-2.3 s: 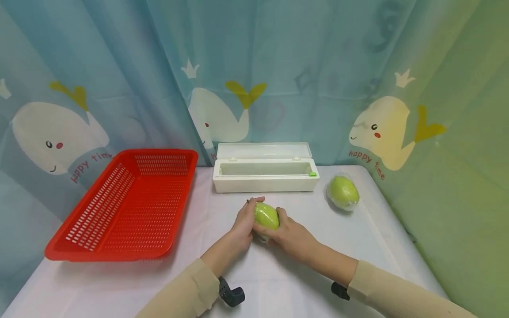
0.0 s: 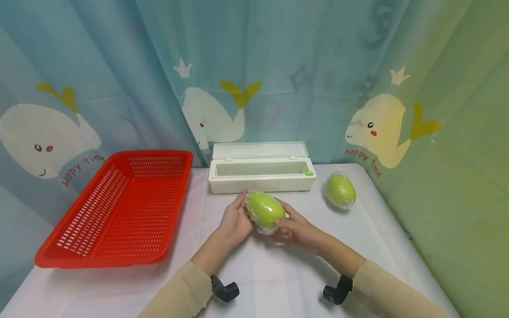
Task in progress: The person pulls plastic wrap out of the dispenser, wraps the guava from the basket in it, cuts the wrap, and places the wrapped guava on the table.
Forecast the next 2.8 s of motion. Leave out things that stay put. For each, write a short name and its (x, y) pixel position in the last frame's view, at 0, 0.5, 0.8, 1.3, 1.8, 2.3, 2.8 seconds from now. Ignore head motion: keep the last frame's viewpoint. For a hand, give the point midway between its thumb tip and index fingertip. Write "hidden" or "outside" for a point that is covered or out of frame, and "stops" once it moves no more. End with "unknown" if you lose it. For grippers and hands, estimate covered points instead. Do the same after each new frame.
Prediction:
green plastic-wrapped guava: (266, 211) (280, 205) (288, 205) (302, 207) (315, 210) (323, 204) (320, 202)
left hand: (249, 190) (256, 202) (275, 205) (290, 206) (304, 207) (312, 203) (309, 201)
right hand: (274, 209) (287, 205) (296, 204) (310, 209) (323, 210) (330, 206) (329, 204)

